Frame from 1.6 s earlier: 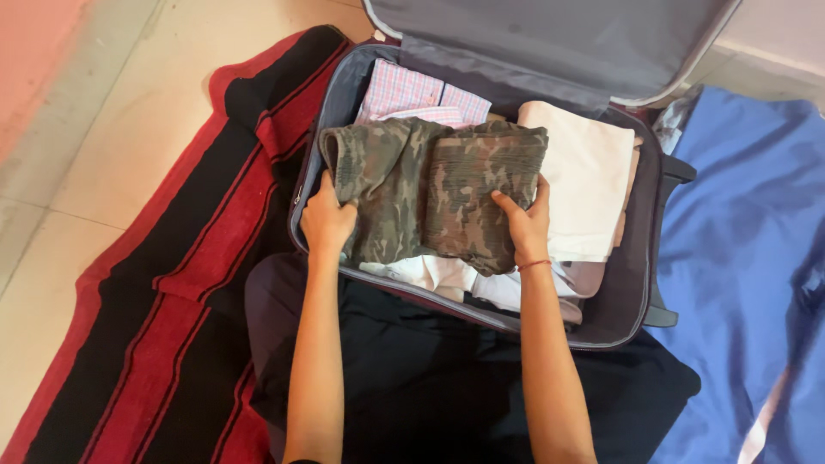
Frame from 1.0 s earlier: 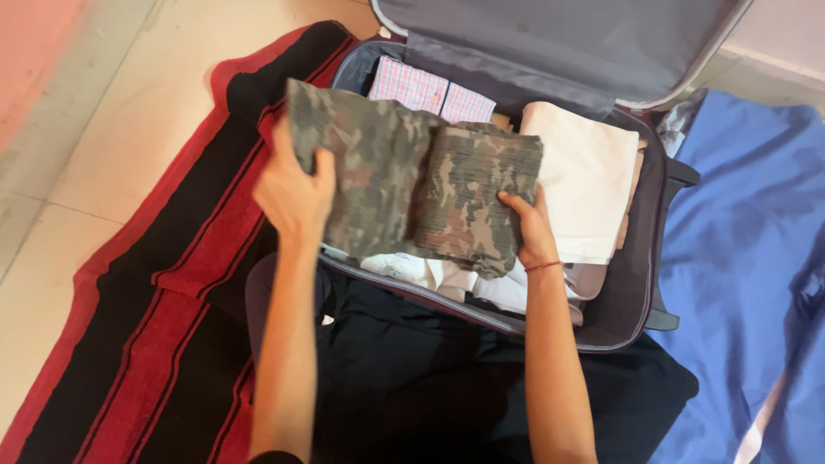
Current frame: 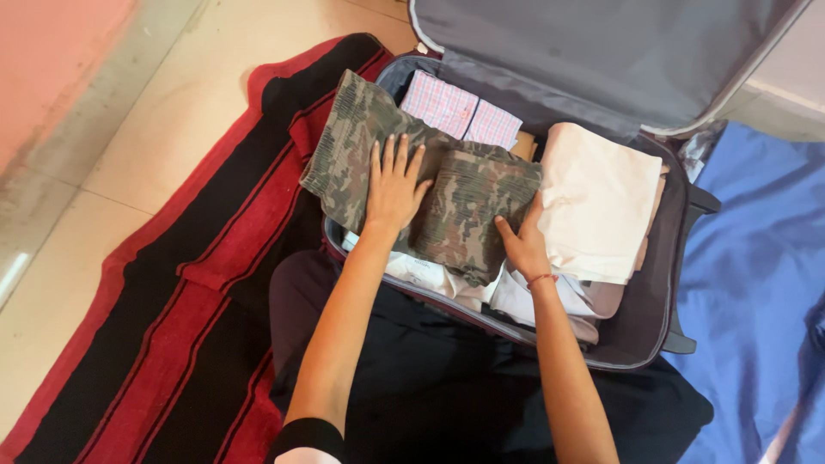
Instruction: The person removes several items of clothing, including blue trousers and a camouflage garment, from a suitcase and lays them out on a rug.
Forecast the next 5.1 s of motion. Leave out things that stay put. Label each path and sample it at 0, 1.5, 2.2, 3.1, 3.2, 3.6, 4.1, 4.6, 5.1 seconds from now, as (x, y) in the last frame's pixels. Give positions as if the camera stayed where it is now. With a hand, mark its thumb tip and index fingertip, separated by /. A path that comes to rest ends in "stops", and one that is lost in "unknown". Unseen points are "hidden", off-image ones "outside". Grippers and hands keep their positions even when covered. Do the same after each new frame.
camouflage trousers: (425, 187) (441, 191) (487, 200) (492, 199) (493, 200) (492, 200) (504, 203) (524, 209) (528, 209)
left hand: (430, 180)/(421, 143) (470, 166)/(498, 177) (473, 221)/(472, 192) stops
right hand: (500, 219)/(541, 191) (533, 220)/(541, 190) (600, 253)/(647, 225) (602, 253)/(610, 248) (603, 254)/(610, 247) (519, 266)/(527, 231) (654, 256)/(678, 259) (702, 288)/(740, 296) (691, 285)/(725, 275)

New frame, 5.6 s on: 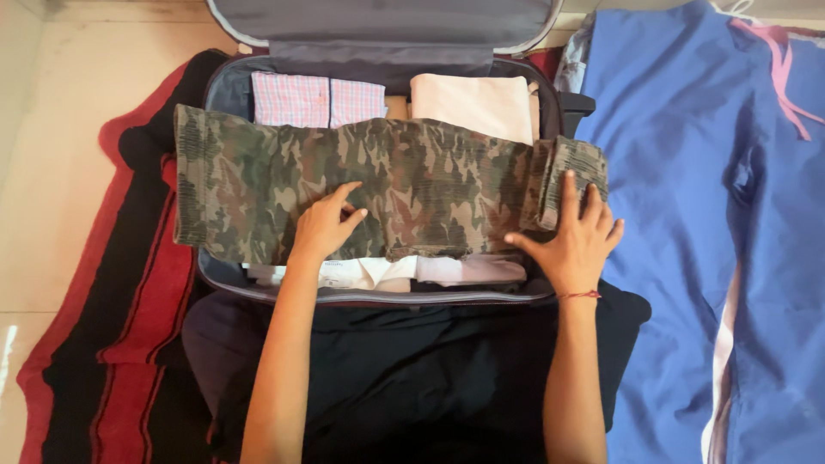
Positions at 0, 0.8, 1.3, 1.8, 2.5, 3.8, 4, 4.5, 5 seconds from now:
camouflage trousers: (410, 187) (410, 187) (397, 194) (390, 202) (372, 214) (388, 166) (406, 170) (404, 172) (401, 182)
left hand: (364, 213)/(358, 182) (361, 216)/(354, 183) (359, 221)/(353, 188) (242, 226)/(204, 179) (228, 225)/(156, 191) outside (328, 35)/(256, 9) (342, 119)/(327, 112) (337, 128)/(319, 113)
right hand: (514, 232)/(575, 174) (616, 229)/(624, 227) (549, 224)/(566, 199) (558, 235)/(570, 209) (413, 398)/(395, 346) (450, 218)/(461, 192) (456, 218)/(471, 194) (446, 220)/(465, 192) (448, 219)/(464, 187)

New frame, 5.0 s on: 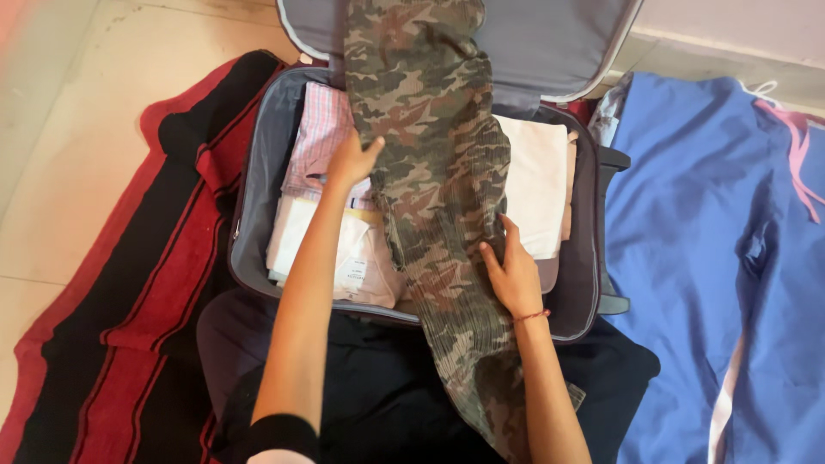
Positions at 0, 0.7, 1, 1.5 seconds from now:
camouflage trousers: (441, 200) (447, 206) (456, 208) (458, 230)
left hand: (386, 137)/(369, 120) (480, 376)/(428, 333) (478, 379)/(476, 369) (417, 381)/(450, 383)
right hand: (485, 244)/(505, 214) (496, 272)/(512, 244) (527, 352)/(570, 329) (519, 381)/(496, 368)

